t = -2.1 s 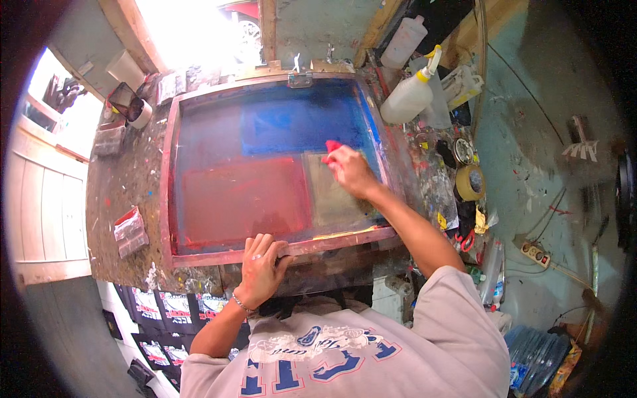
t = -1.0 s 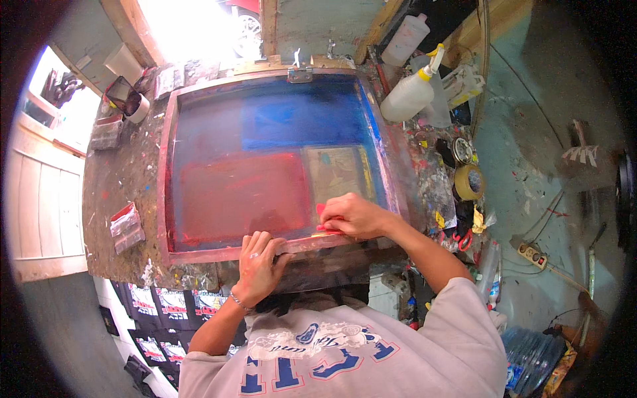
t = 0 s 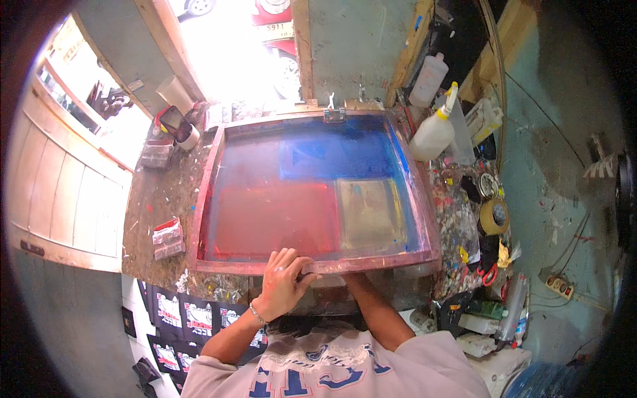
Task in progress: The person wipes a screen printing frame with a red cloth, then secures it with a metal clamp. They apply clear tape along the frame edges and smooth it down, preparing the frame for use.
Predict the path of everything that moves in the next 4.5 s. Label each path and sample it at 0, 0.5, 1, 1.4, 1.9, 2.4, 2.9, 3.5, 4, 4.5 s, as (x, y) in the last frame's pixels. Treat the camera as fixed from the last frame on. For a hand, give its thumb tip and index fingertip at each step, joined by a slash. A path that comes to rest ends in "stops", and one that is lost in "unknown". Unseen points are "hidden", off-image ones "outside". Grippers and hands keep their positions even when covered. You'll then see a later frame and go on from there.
red cloth: (333, 296) (323, 321) (317, 184) (359, 160) (369, 150) (364, 154) (326, 217) (362, 177) (361, 194) (353, 214)
left hand: (316, 277)/(309, 263) (318, 279)/(312, 266) (318, 284)/(315, 272) (316, 286)/(314, 272) (317, 288)/(314, 274) (319, 288)/(315, 275) (319, 287)/(316, 274) (318, 287)/(314, 274) (313, 285)/(310, 273) (306, 287)/(303, 274)
right hand: (331, 250)/(334, 244) (325, 321)/(319, 308) (323, 195)/(309, 186) (360, 176)/(341, 167) (371, 140)/(365, 130) (364, 152)/(356, 137) (340, 222)/(324, 219) (371, 189)/(357, 178) (366, 210)/(353, 202) (363, 232)/(353, 218)

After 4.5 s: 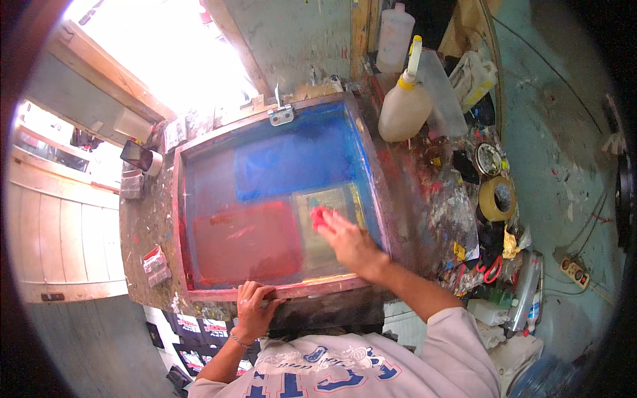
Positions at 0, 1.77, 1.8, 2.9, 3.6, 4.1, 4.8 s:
wooden screen printing frame: (279, 199) (275, 206) (275, 205) (280, 212) (255, 226) (246, 222) (282, 194)
red cloth: (320, 218) (321, 274) (319, 276) (429, 295) (396, 317) (424, 300) (490, 266)
left hand: (280, 301)/(273, 290) (285, 306)/(277, 295) (285, 306)/(278, 295) (225, 285)/(215, 270) (238, 289)/(224, 276) (195, 261)/(184, 244) (182, 246)/(176, 239)
right hand: (334, 236)/(321, 222) (343, 274)/(326, 273) (345, 279)/(326, 280) (440, 274)/(438, 267) (391, 297)/(389, 286) (428, 279)/(424, 271) (500, 254)/(504, 249)

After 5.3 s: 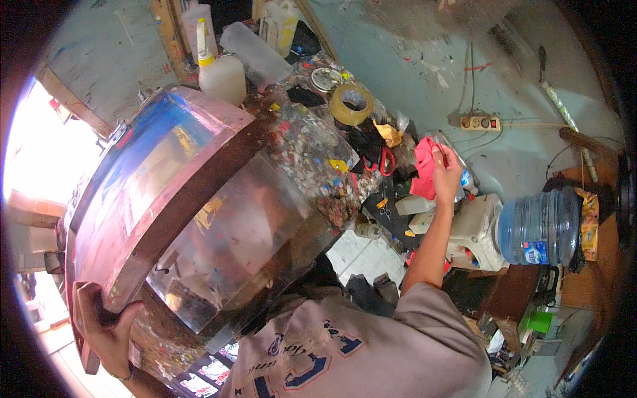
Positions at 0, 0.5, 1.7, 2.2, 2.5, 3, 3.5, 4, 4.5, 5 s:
wooden screen printing frame: (149, 194) (141, 195) (165, 218) (166, 219) (170, 218) (171, 219) (171, 218) (167, 219) (155, 250) (165, 235)
red cloth: (425, 167) (416, 182) hidden hidden hidden hidden hidden hidden hidden hidden
black rag with a long strip: (365, 140) (365, 140) (365, 140) (358, 144) (382, 131) (411, 120) (370, 33) hidden hidden hidden
black cloth piece: (305, 97) (305, 97) (305, 97) (305, 97) (305, 97) (305, 97) (305, 97) (304, 101) (313, 94) (328, 60)
left hand: (141, 307)/(97, 292) (125, 304)/(94, 291) (184, 315)/(161, 313) (189, 313)/(167, 313) (193, 315)/(171, 313) (202, 313)/(179, 312) (212, 311)/(187, 309) (216, 311)/(194, 312) (223, 300)/(205, 301) (224, 295)/(206, 291)
right hand: (435, 149)/(436, 146) (427, 164)/(425, 162) (373, 172)/(377, 142) (356, 156)/(358, 145) (379, 142)/(386, 132) (409, 127)/(417, 117) (372, 34)/(379, 27) (323, 104)/(303, 91) (320, 103)/(307, 88) (338, 64)/(342, 54)

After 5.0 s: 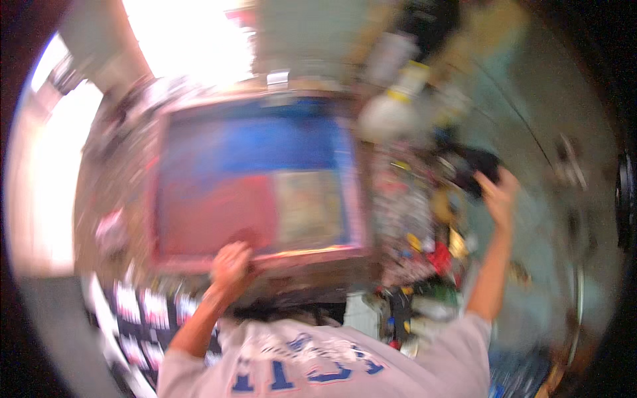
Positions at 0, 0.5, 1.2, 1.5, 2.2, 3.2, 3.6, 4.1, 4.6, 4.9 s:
metal clamp: (279, 95) (279, 95) (279, 95) (279, 95) (279, 95) (291, 106) (306, 103) (321, 99) (286, 96) (286, 96)
black cloth piece: (474, 169) (220, 303) hidden hidden hidden hidden hidden hidden hidden hidden
left hand: (261, 269)/(251, 255) (254, 325)/(245, 320) (235, 346)/(234, 347) (188, 336)/(189, 335) (198, 245)/(185, 234) (203, 244)/(190, 238) (210, 243)/(195, 236) (215, 238)/(201, 232) (221, 121)/(225, 110) (284, 78)/(291, 78)
right hand: (477, 178)/(481, 170) (223, 320)/(209, 300) (214, 287)/(214, 281) (211, 344)/(202, 335) (305, 118)/(314, 107) (281, 83)/(291, 89) (290, 79)/(289, 79) (312, 77)/(315, 73) (334, 131)/(337, 131) (366, 232)/(366, 231)

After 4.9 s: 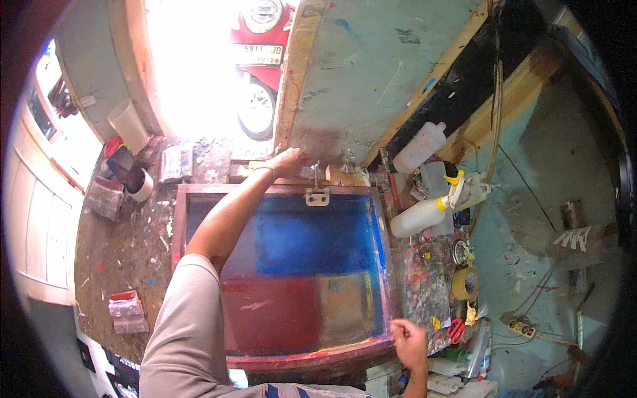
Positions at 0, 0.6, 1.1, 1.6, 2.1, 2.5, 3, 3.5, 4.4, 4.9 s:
metal clamp: (317, 194) (316, 193) (317, 193) (318, 193) (317, 195) (315, 195) (307, 198) (198, 266) (107, 265) (106, 282)
left hand: (306, 162)/(313, 161) (322, 167)/(308, 173) (325, 167)/(302, 170) (320, 167)/(313, 166) (320, 173)/(314, 173) (319, 171)/(314, 169) (314, 167)/(305, 169) (167, 229)/(174, 248) (88, 255)/(91, 255) (192, 344)/(174, 337)
right hand: (393, 326)/(391, 324) (373, 323)/(372, 319) (373, 323)/(374, 320) (375, 325)/(377, 322) (375, 328)/(377, 325) (376, 328)/(378, 324) (379, 319)/(380, 315) (389, 304)/(405, 289) (388, 296)/(397, 289) (375, 249)/(384, 252)

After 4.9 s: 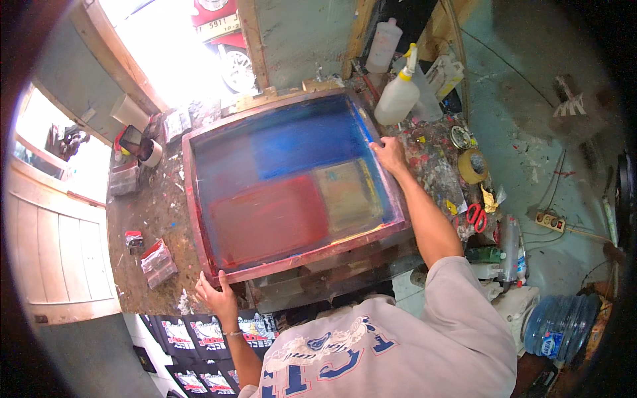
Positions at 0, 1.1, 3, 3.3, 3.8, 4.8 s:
wooden screen printing frame: (291, 184) (286, 163) (304, 207) (304, 204) (310, 204) (308, 200)
left hand: (218, 275)/(203, 275) (121, 126)/(123, 126) (223, 215)/(209, 197) (223, 213)/(209, 197) (254, 217)/(251, 193) (238, 198)/(216, 175)
right hand: (369, 144)/(381, 147) (365, 298)/(361, 285) (396, 238)/(406, 218) (396, 235)/(404, 216) (396, 232)/(406, 215) (387, 191)/(399, 168)

